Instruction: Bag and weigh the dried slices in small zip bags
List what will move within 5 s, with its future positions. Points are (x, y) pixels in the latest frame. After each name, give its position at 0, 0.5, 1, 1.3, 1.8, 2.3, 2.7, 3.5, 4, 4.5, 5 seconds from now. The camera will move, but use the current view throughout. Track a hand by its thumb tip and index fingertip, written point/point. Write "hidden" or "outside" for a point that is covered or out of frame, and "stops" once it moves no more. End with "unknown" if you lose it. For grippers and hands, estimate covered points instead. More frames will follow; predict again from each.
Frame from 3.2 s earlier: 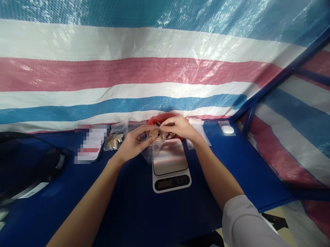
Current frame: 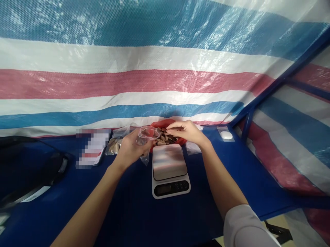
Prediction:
clear zip bag of dried slices: (146, 144) (137, 146) (139, 146) (140, 147) (142, 147) (142, 146) (143, 145) (149, 147) (149, 147) (151, 148) (158, 149)
handful of dried slices: hidden hidden hidden hidden hidden (165, 137) (164, 133) (161, 136) (158, 138) (152, 149) (157, 151)
left hand: (154, 140)/(152, 131) (144, 143)/(147, 134) (147, 144)/(148, 137) (148, 142)/(149, 137) (151, 142)/(151, 137) (151, 141)/(149, 137) (152, 141)/(149, 131) (160, 145)/(160, 136) (159, 143)/(159, 132) (153, 135)/(156, 134) (158, 134)/(158, 137)
right hand: (168, 132)/(165, 131) (159, 141)/(161, 143) (161, 139)/(162, 141) (161, 140)/(162, 141) (161, 138)/(163, 140) (161, 138)/(161, 139) (162, 135)/(161, 136) (159, 138)/(158, 140) (155, 138)/(155, 141) (156, 138)/(153, 139) (166, 144)/(164, 143)

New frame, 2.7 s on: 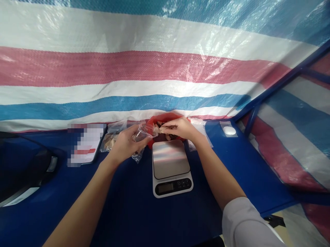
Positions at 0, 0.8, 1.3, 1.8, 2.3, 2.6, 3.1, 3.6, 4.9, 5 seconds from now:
clear zip bag of dried slices: (141, 141) (148, 144) (148, 143) (150, 145) (158, 145) (166, 148) (174, 150) stops
handful of dried slices: (164, 128) (162, 131) (158, 134) (152, 146) (158, 148) (164, 151) (171, 151) stops
left hand: (151, 137)/(148, 125) (161, 142)/(161, 131) (160, 140)/(159, 127) (153, 131)/(155, 130) (159, 130)/(159, 133) (157, 143)/(159, 138) (160, 157)/(162, 143) (147, 158)/(147, 145) (147, 162)/(147, 149) (148, 162)/(147, 149)
right hand: (163, 131)/(161, 131) (160, 134)/(159, 136) (155, 134)/(155, 138) (157, 133)/(153, 135) (168, 141)/(165, 139) (182, 143)/(180, 142) (192, 148)/(188, 144) (200, 145)/(197, 141) (193, 156)/(189, 145) (194, 156)/(189, 145)

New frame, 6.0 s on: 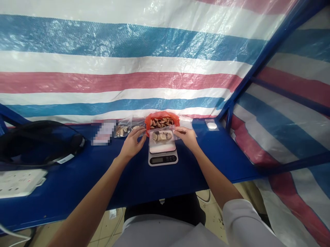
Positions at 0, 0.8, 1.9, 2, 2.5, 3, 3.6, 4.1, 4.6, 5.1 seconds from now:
handful of dried slices: (162, 137) (161, 139) (164, 141) (164, 141) (163, 142) (164, 143) stops
left hand: (146, 135)/(148, 130) (160, 122)/(160, 126) (157, 125)/(157, 129) (156, 126)/(157, 129) (154, 126)/(153, 128) (155, 126)/(154, 129) (155, 128)/(154, 130) (158, 129)/(156, 130) (161, 126)/(159, 128) (161, 129)/(160, 131)
right hand: (173, 132)/(173, 129) (167, 125)/(165, 123) (169, 125)/(168, 126) stops

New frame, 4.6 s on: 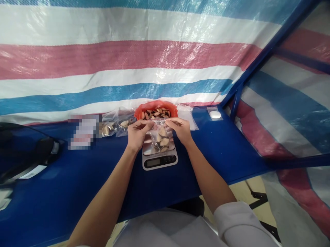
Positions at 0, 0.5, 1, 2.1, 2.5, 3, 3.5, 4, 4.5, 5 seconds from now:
left hand: (154, 122)/(152, 124) (154, 125)/(154, 127) (153, 125)/(153, 128) (152, 124)/(151, 127) (153, 125)/(152, 128) (152, 125)/(153, 128) (155, 126)/(154, 127) (157, 127)/(156, 130) (155, 127)/(155, 127) (157, 127)/(156, 127)

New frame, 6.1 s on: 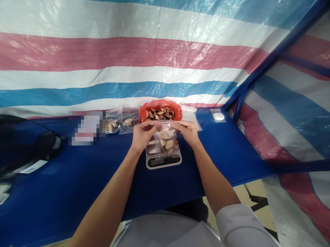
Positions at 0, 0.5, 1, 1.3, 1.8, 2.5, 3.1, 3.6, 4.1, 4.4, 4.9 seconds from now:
clear zip bag of dried slices: (165, 139) (164, 140) (163, 141) (164, 138) (165, 138) (164, 137) (142, 131) (126, 120) (126, 121) (128, 119) (129, 116)
handful of dried slices: (167, 141) (165, 142) (164, 143) (165, 141) (168, 140) (167, 140) (144, 132) (126, 120) (126, 123) hidden hidden
left hand: (162, 125)/(160, 126) (162, 125)/(160, 126) (163, 126)/(162, 126) (159, 123)/(158, 124) (156, 121)/(157, 124) (157, 121)/(157, 125) (126, 119)/(130, 120) (111, 124)/(115, 119) (116, 126)/(119, 122) (116, 125)/(120, 120) (117, 125)/(122, 119)
right hand: (172, 123)/(170, 125) (171, 124)/(169, 125) (170, 125)/(169, 127) (172, 122)/(171, 124) (172, 120)/(171, 123) (173, 120)/(171, 122) (145, 122)/(144, 119) (129, 109)/(127, 106) (134, 110)/(131, 102) (121, 131)/(117, 122) (122, 122)/(120, 116)

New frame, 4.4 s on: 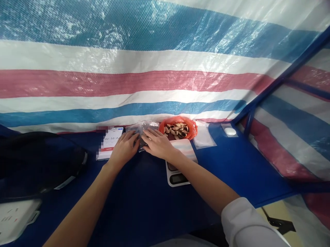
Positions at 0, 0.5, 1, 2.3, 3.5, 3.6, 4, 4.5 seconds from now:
clear zip bag of dried slices: (149, 134) (149, 131) (151, 132) (157, 137) stops
empty clear zip bag: hidden hidden hidden (205, 133) (203, 136) (203, 136) (205, 136) (192, 146)
left hand: (139, 139)/(140, 134) (139, 139)/(142, 133) (140, 137)/(142, 132) (162, 158)/(160, 147) (162, 157)/(161, 148) (161, 156)/(160, 149) (161, 153)/(161, 149) (183, 139)/(181, 135)
right hand: (144, 146)/(140, 137) (144, 136)/(142, 131) (145, 138)/(142, 132) (198, 149)/(195, 143) (201, 137)/(199, 135) (201, 137)/(199, 135) (210, 138)/(206, 136) (204, 138)/(196, 139)

